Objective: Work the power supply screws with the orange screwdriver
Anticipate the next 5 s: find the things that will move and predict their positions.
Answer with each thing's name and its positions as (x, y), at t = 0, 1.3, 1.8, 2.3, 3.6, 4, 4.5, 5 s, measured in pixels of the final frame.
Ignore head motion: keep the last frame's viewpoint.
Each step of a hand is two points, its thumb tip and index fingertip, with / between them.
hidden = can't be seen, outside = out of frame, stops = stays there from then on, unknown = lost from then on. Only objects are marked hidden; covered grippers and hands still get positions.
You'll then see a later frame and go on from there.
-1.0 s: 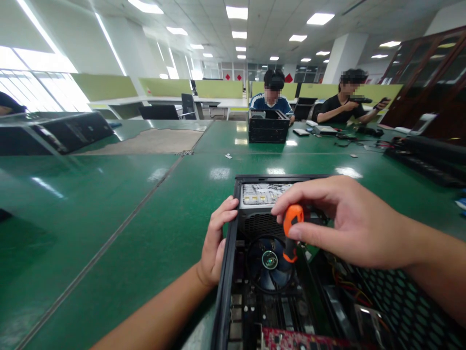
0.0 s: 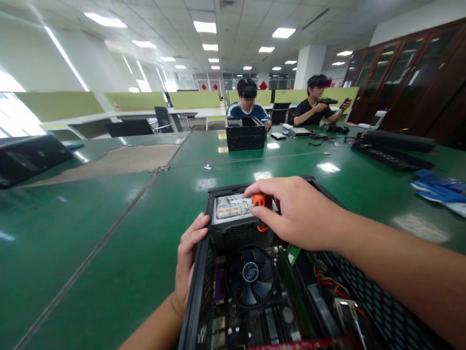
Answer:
orange and black screwdriver: (260, 211) (263, 209) (261, 212) (257, 213) (229, 226) (229, 228) (218, 262) (219, 270)
left hand: (203, 255)/(203, 235) (202, 253)/(201, 235) (202, 254)/(203, 233) (203, 255)/(205, 234) (209, 263)/(206, 236) (208, 262)/(205, 236) (208, 266)/(205, 238) (210, 268)/(201, 240)
right hand: (253, 208)/(239, 203) (258, 206)/(243, 200) (253, 209)/(241, 206) (254, 211)/(237, 204) (235, 219)/(213, 214) (226, 230)/(219, 226) (222, 251)/(187, 252) (224, 263)/(190, 273)

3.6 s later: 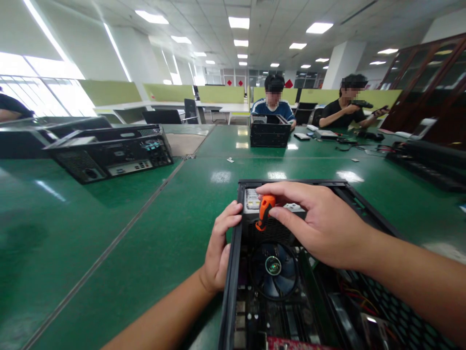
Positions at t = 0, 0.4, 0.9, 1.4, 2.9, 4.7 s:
orange and black screwdriver: (264, 213) (265, 215) (264, 242) (261, 250) (307, 245) (300, 199)
left hand: (236, 246)/(237, 220) (234, 245)/(235, 219) (235, 248)/(236, 221) (235, 251)/(231, 223) (235, 243)/(235, 219) (230, 238)/(232, 219)
right hand: (271, 207)/(249, 199) (262, 216)/(255, 211) (267, 233)/(235, 227) (265, 245)/(236, 247) (308, 254)/(297, 255) (292, 194)/(279, 191)

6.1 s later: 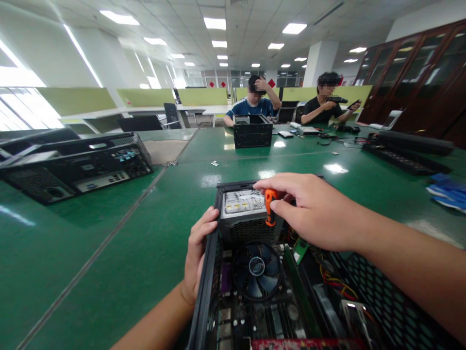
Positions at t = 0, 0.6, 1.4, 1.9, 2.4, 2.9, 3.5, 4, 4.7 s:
orange and black screwdriver: (270, 207) (243, 216) (241, 220) (245, 222) (238, 247) (238, 258) (240, 247) (274, 250) (274, 256)
right hand: (270, 201)/(246, 195) (251, 213)/(224, 202) (246, 218)/(221, 206) (242, 223)/(227, 220) (238, 240)/(204, 236) (224, 265)/(228, 263) (239, 246)/(210, 250) (275, 253)/(262, 261) (281, 257)/(257, 269)

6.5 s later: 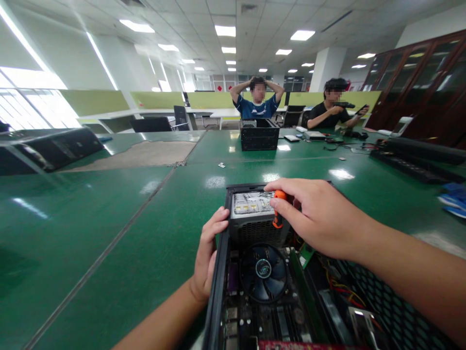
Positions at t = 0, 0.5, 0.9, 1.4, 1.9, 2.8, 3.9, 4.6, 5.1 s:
orange and black screwdriver: (279, 209) (282, 206) (280, 210) (281, 208) (281, 206) (252, 216) (248, 221) (244, 254) (251, 261)
right hand: (271, 199)/(258, 195) (274, 196)/(261, 196) (274, 199)/(261, 200) (274, 199)/(261, 200) (281, 195)/(261, 186) (258, 212)/(239, 209) (247, 219)/(239, 219) (247, 248)/(220, 256) (233, 270)/(241, 263)

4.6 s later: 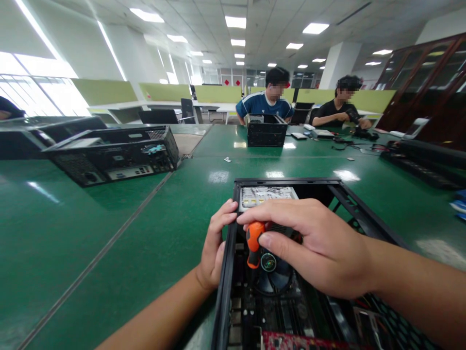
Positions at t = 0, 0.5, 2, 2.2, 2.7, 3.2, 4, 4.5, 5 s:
orange and black screwdriver: (255, 244) (261, 251) (295, 245) (294, 247) (286, 226) (289, 197) (288, 201) stops
right hand: (258, 238)/(231, 245) (243, 259)/(251, 252) (299, 245)/(286, 253) (294, 247)/(288, 253) (276, 220)/(272, 222) (288, 186)/(271, 186) (284, 188)/(270, 190) (278, 196)/(278, 204) (286, 194)/(267, 190)

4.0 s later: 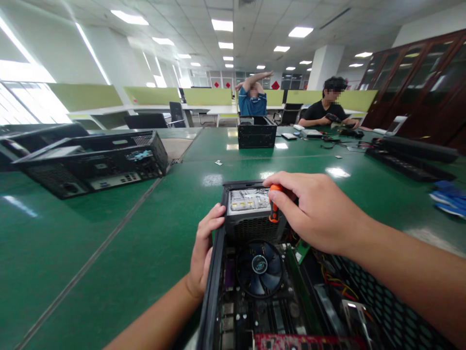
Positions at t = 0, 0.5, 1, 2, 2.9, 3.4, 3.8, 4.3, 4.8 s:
orange and black screwdriver: (275, 203) (275, 205) (274, 205) (245, 215) (239, 254) (246, 261) (245, 259) (279, 247) (277, 257)
left hand: (217, 247)/(219, 223) (218, 247)/(219, 223) (219, 247)/(220, 224) (220, 249)/(222, 223) (223, 255)/(218, 227) (217, 253)/(222, 226) (220, 252)/(220, 225) stops
right hand: (271, 191)/(258, 193) (266, 199)/(267, 206) (274, 196)/(255, 193) (244, 211)/(230, 206) (244, 247)/(213, 244) (222, 289)/(241, 267) (250, 256)/(228, 271) (283, 243)/(259, 257) (289, 253)/(260, 270)

